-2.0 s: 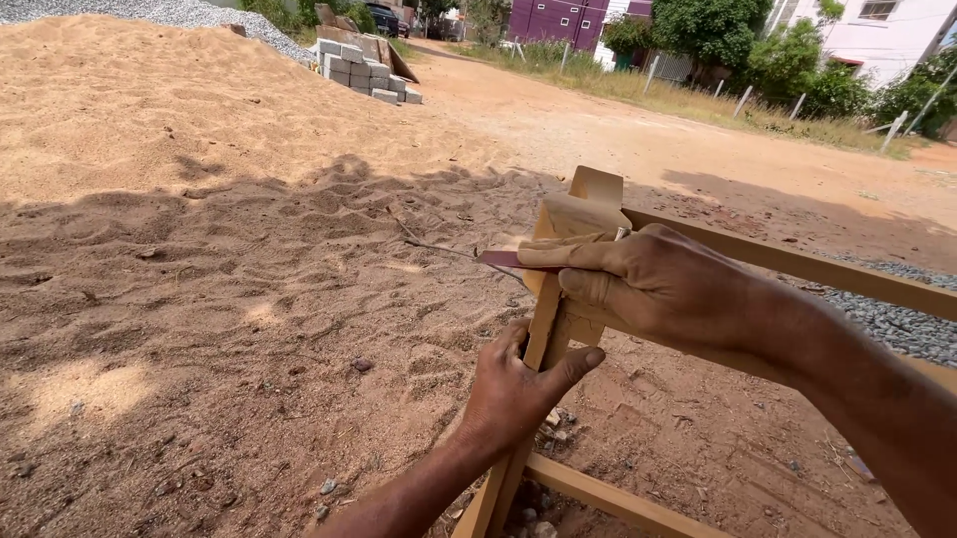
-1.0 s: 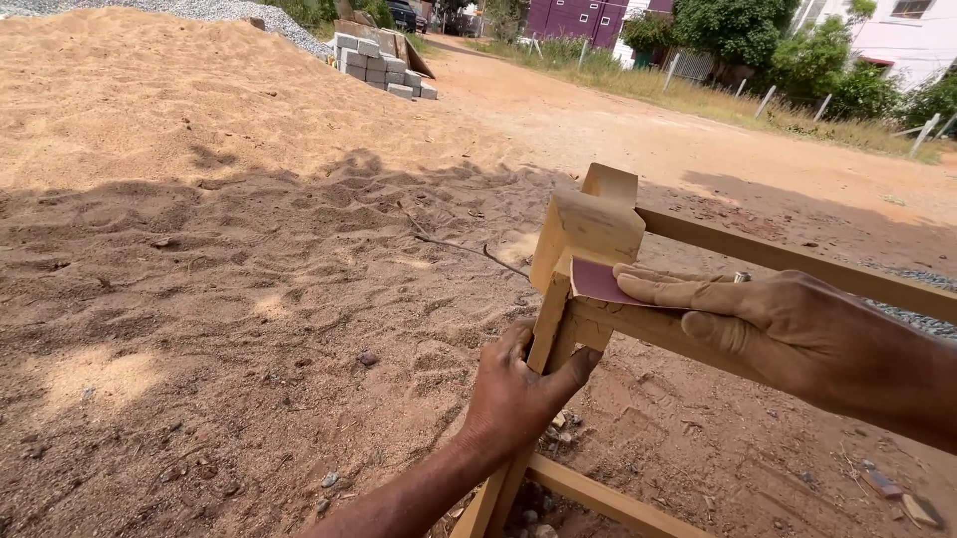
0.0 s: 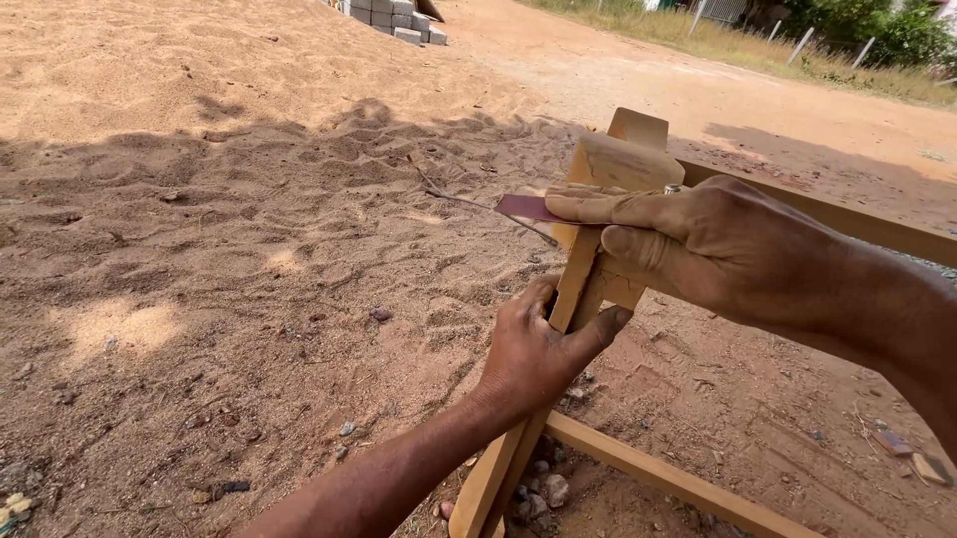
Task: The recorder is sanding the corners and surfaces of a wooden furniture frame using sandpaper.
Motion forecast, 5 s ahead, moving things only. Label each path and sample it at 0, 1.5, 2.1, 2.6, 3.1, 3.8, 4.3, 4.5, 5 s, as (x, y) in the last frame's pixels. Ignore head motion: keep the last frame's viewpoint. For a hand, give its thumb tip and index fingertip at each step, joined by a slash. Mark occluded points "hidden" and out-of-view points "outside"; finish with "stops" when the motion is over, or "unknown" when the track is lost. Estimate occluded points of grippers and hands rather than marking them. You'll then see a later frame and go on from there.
maroon piece of sandpaper: (538, 209) (632, 241) (566, 211) (626, 229) (628, 219) (655, 221) (634, 205) (612, 208) (671, 235)
right hand: (636, 265)/(593, 230) (709, 289)/(659, 255) (659, 262)/(607, 222) (694, 281)/(641, 241) (706, 270)/(649, 234) (726, 252)/(679, 239) (703, 242)/(687, 249) (689, 245)/(660, 228) (745, 268)/(696, 241)

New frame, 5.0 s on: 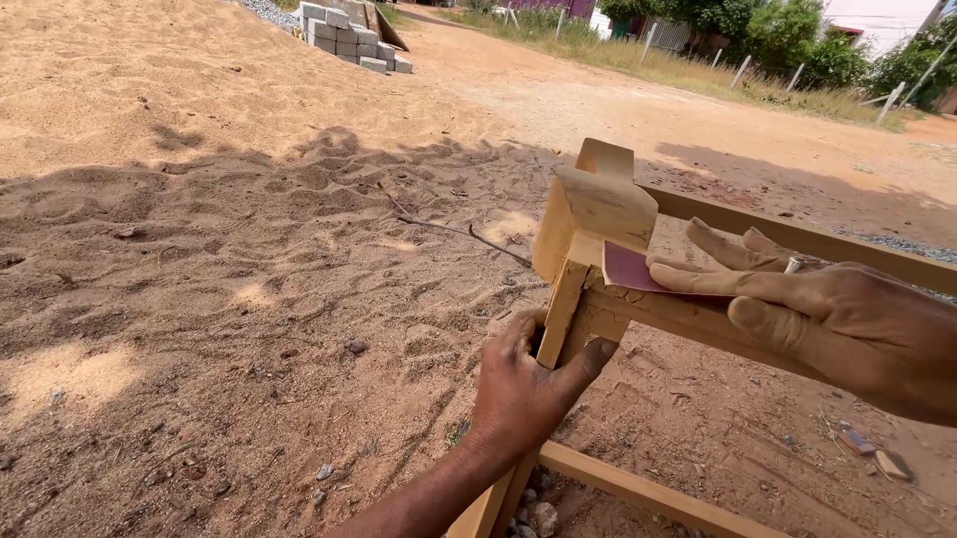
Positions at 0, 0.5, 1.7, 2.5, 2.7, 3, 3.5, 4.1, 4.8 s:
maroon piece of sandpaper: (643, 272) (619, 266) (635, 279) (615, 264) (547, 237) (572, 242) (546, 232) (589, 121) (696, 222)
left hand: (609, 351)/(565, 332) (615, 353)/(573, 338) (613, 351)/(572, 335) (615, 355)/(575, 339) (614, 354)/(572, 339) (616, 354)/(576, 338) (614, 349)/(572, 332) (602, 342)/(543, 311) (638, 334)/(623, 236)
right hand: (716, 304)/(668, 277) (685, 302)/(663, 299) (709, 321)/(648, 282) (693, 302)/(652, 281) (641, 280)/(612, 273) (664, 281)/(619, 255) (634, 267)/(608, 270) (636, 136)/(607, 134) (739, 239)/(723, 229)

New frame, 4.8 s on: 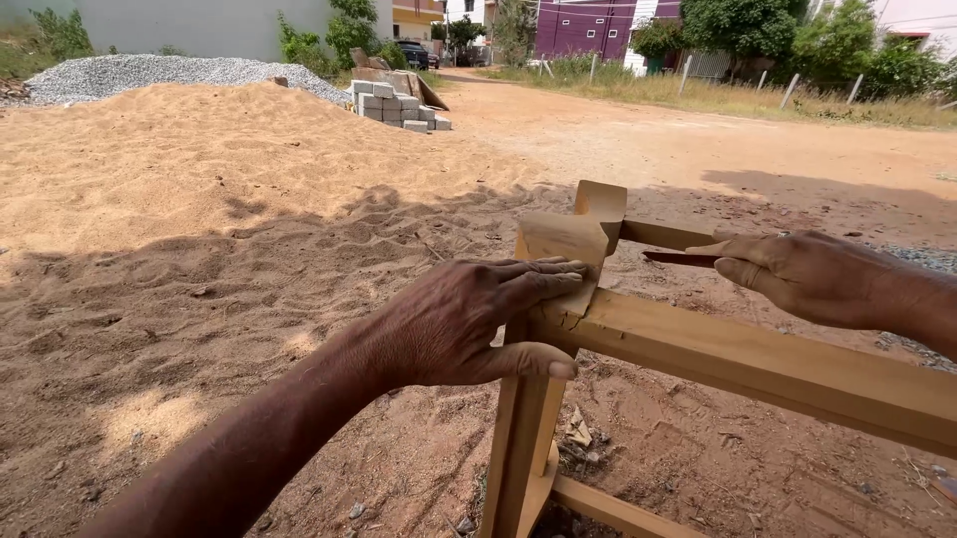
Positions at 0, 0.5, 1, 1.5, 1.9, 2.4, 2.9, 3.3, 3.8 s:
maroon piece of sandpaper: (685, 259) (680, 260) (679, 250) (684, 246) (671, 246) (710, 276) (703, 267) (688, 265) (697, 276)
left hand: (569, 382)/(578, 285) (599, 353)/(590, 281) (516, 307)/(467, 278) (624, 394)/(546, 307) (687, 412)/(605, 328) (792, 448)/(698, 355) (602, 304)/(584, 282) (623, 420)/(582, 311) (770, 479)/(701, 353)
right hand: (726, 272)/(716, 263) (722, 267)/(713, 260) (718, 262)/(715, 259) (724, 246)/(709, 243) (712, 253)/(695, 236) (716, 270)/(695, 241) (718, 273)/(695, 247) (709, 286)/(692, 251) (721, 295)/(703, 264)

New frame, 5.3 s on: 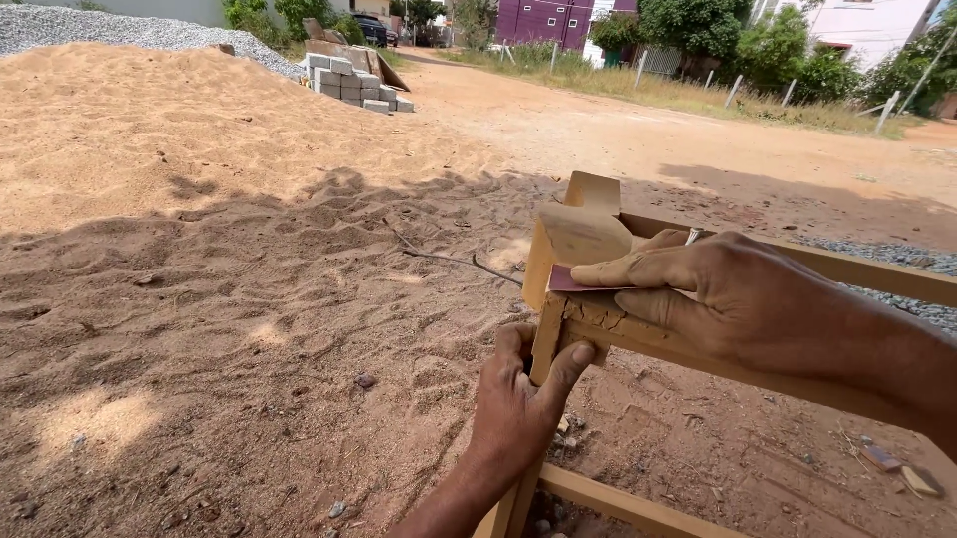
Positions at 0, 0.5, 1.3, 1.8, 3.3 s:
maroon piece of sandpaper: (580, 281) (565, 282) (610, 292) (544, 269) (539, 277)
right hand: (627, 315)/(582, 282) (626, 319)/(583, 287) (646, 326)/(602, 297) (611, 301)/(577, 283) (596, 318)/(550, 280)

